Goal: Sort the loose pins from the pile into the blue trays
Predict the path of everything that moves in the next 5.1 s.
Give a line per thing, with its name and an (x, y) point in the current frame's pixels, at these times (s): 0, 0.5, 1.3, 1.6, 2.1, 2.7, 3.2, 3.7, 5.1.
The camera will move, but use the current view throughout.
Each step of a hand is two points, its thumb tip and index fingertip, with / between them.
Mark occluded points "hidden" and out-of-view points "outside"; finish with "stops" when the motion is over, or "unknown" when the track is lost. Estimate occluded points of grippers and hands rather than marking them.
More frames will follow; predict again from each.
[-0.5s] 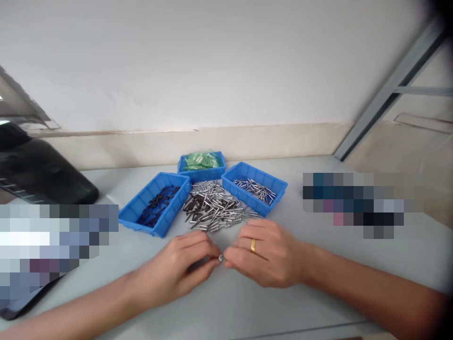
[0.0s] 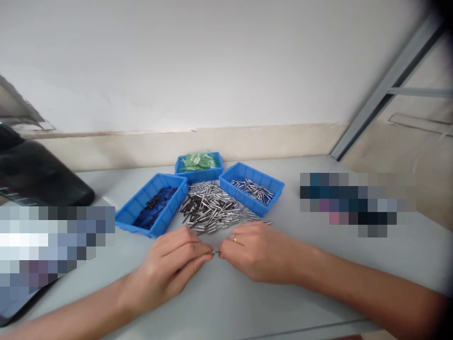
silver metal pin: (216, 252) (219, 258) (217, 249) (211, 237) (221, 278) (213, 250) hidden hidden hidden
silver metal pin: hidden hidden hidden hidden hidden hidden hidden (213, 235) (216, 254)
left hand: (204, 255)/(214, 254) (210, 259)/(217, 266) (206, 256)/(214, 256) (198, 246)/(207, 246) (211, 276)/(214, 288) (198, 251)/(205, 256) (203, 238)/(207, 232) (202, 242)/(210, 240) (210, 259)/(216, 262)
right hand: (230, 250)/(236, 258) (231, 256)/(233, 258) (232, 247)/(237, 256) (237, 235)/(236, 242) (234, 275)/(232, 272) (231, 250)/(234, 257) (250, 194)/(251, 192) (231, 242)/(230, 241) (230, 257)/(235, 257)

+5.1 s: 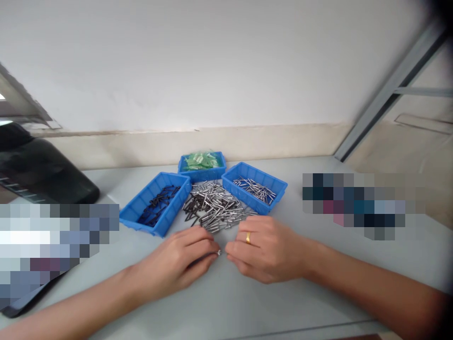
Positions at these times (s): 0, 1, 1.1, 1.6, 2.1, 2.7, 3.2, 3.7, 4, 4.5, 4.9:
silver metal pin: (219, 252) (219, 247) (220, 252) (220, 240) (222, 261) (218, 250) (219, 252) (219, 258) (214, 247) (214, 246) (223, 284)
left hand: (213, 257)/(219, 261) (207, 253)/(215, 254) (208, 257)/(216, 258) (208, 246)/(214, 247) (215, 263)/(216, 270) (208, 254)/(213, 256) (212, 256)/(212, 264) (211, 259)/(214, 265) (203, 250)/(205, 257) (204, 249)/(210, 252) (216, 278)/(222, 285)
right hand: (233, 256)/(237, 256) (236, 244)/(242, 252) (236, 247)/(242, 254) (241, 239)/(240, 245) (239, 264)/(239, 267) (238, 247)/(242, 254) (237, 253)/(235, 253) (239, 257)/(235, 256) (237, 244)/(243, 252) (236, 245)/(243, 250) (240, 295)/(235, 290)

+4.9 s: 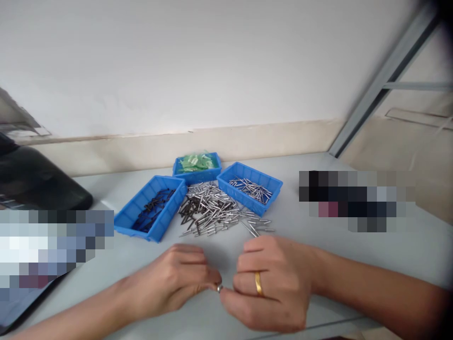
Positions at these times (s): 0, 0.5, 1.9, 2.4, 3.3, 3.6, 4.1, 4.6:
silver metal pin: (219, 288) (208, 249) (218, 271) (213, 246) (213, 240) (213, 248) (212, 242) hidden
left hand: (212, 282)/(219, 288) (196, 253)/(201, 260) (211, 270)/(215, 274) (201, 251)/(208, 249) (201, 246)/(208, 244) (205, 252)/(211, 251) (202, 246)/(208, 246) (202, 245)/(210, 235)
right hand: (236, 299)/(231, 294) (233, 246)/(230, 245) (233, 273)/(238, 276) (235, 245)/(233, 246) (233, 241)/(234, 244) (234, 246)/(233, 250) (233, 256)/(229, 254) (242, 201)/(242, 193)

